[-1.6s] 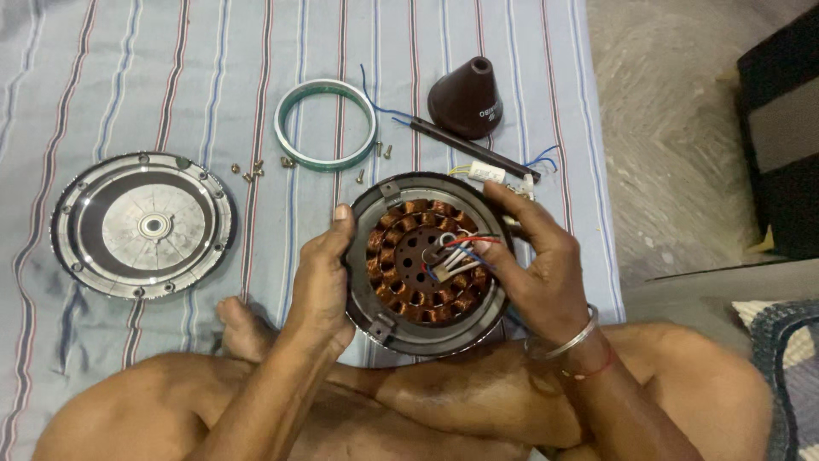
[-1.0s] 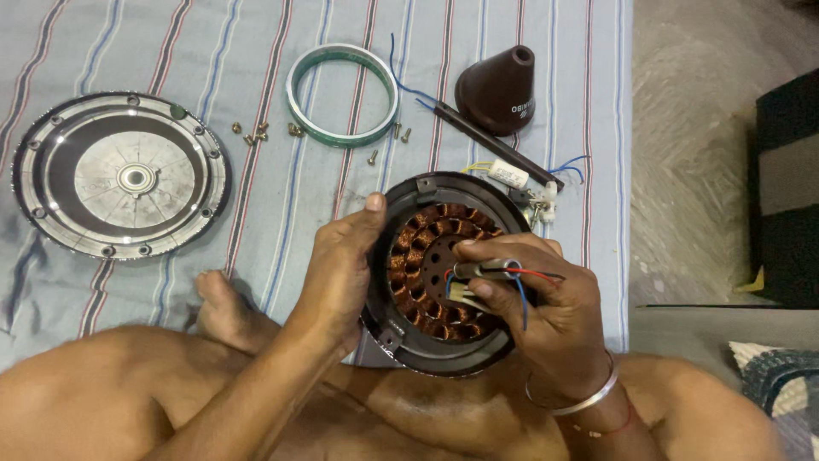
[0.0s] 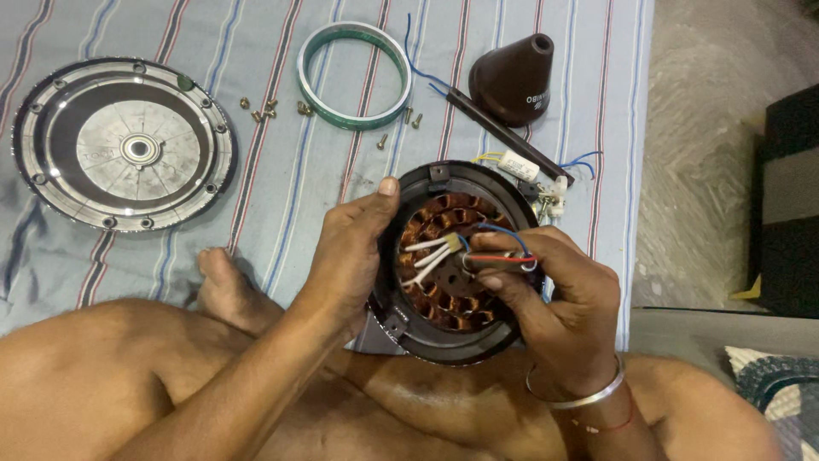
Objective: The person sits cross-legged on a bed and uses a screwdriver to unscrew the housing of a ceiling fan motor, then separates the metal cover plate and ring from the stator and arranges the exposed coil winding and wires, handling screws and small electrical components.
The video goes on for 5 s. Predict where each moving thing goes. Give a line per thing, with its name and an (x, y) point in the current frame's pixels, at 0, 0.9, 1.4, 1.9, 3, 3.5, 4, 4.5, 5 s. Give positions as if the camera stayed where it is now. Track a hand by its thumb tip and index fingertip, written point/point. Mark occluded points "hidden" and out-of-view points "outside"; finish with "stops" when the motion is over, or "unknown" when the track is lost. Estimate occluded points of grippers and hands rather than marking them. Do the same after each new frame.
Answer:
right hand: (484, 272)/(490, 236) (488, 273)/(496, 217) (506, 267)/(503, 215) (506, 265)/(507, 214) (788, 263)/(741, 234) (531, 283)/(522, 249) (567, 255)/(576, 248) (476, 275)/(479, 245) (476, 270)/(480, 247)

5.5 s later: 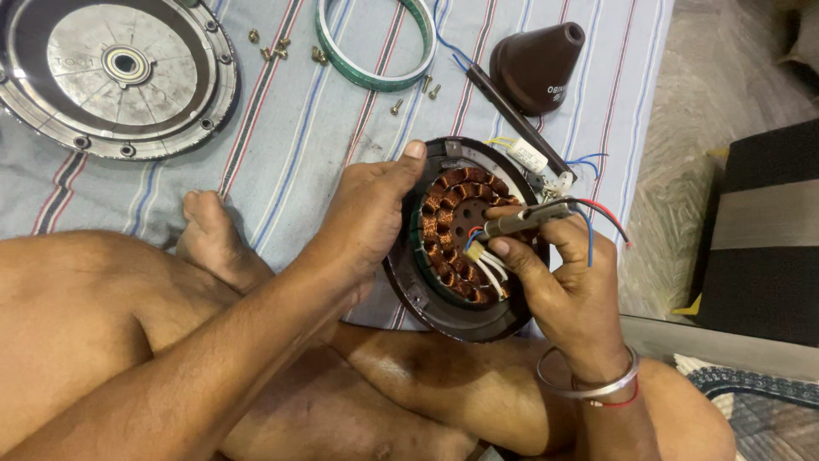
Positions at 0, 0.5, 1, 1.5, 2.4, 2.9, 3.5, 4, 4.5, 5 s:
fan motor housing with copper stator, shaft and wires: (468, 238) (469, 238) (471, 241) (469, 241) (484, 242) (473, 229) (474, 242) (489, 247) (493, 241) (504, 250)
left hand: (418, 143)/(451, 192) (417, 145)/(449, 194) (421, 148)/(455, 194) (423, 145)/(457, 192) (444, 141)/(462, 202) (433, 158)/(450, 185) (436, 159)/(454, 191) (467, 144)/(473, 177) (424, 189)/(398, 246) (398, 135)/(394, 180)
right hand: (495, 245)/(495, 223) (500, 237)/(503, 204) (499, 227)/(511, 208) (509, 229)/(506, 204) (556, 220)/(562, 226) (530, 232)/(527, 193) (529, 244)/(529, 207) (537, 235)/(540, 219) (571, 204)/(564, 200) (577, 234)/(577, 215)

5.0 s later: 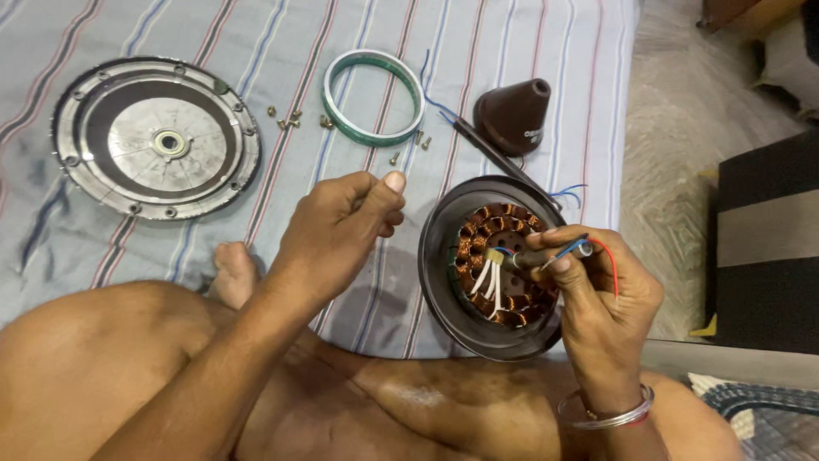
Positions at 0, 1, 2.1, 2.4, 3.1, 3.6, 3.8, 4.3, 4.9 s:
fan motor housing with copper stator, shaft and wires: (496, 268) (489, 271) (418, 260) (394, 241) (392, 234) (390, 238) (394, 245) (404, 262) (401, 268)
left hand: (400, 179)/(399, 216) (428, 188)/(420, 226) (369, 165)/(359, 169) (347, 179)/(341, 170) (341, 180)/(337, 149) (344, 190)/(343, 164) (359, 223)/(359, 192) (420, 273)/(413, 235) (433, 259)/(437, 243)
right hand: (556, 249)/(554, 234) (541, 256)/(538, 243) (444, 244)/(440, 229) (407, 227)/(404, 211) (405, 224)/(401, 206) (399, 233)/(402, 202) (482, 264)/(479, 228) (478, 286)/(479, 254) (455, 291)/(468, 268)

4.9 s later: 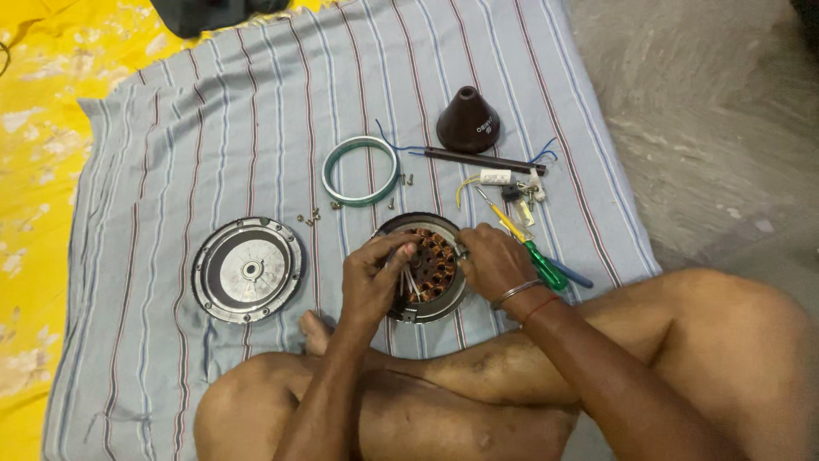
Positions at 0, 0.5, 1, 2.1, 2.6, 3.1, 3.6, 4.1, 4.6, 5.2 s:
small yellow screwdriver: hidden hidden hidden (511, 237) (494, 242) (477, 221) (479, 225) (491, 241) (499, 264) (499, 264)
left hand: (412, 248)/(415, 237) (323, 204)/(350, 203) (411, 249)/(413, 227) (368, 285)/(360, 261) (355, 244)/(353, 231) (354, 192)/(360, 186) (356, 202)/(347, 186) (371, 262)/(356, 236) (342, 349)/(360, 313) (338, 381)/(325, 279)
right hand: (463, 265)/(464, 243) (455, 252)/(455, 237) (458, 240)/(454, 233) (528, 255)/(536, 243) (515, 257)/(524, 247) (484, 233)/(496, 226) (489, 241)/(498, 238) (499, 260)/(508, 251) (553, 275)/(508, 267) (468, 330)/(486, 238)

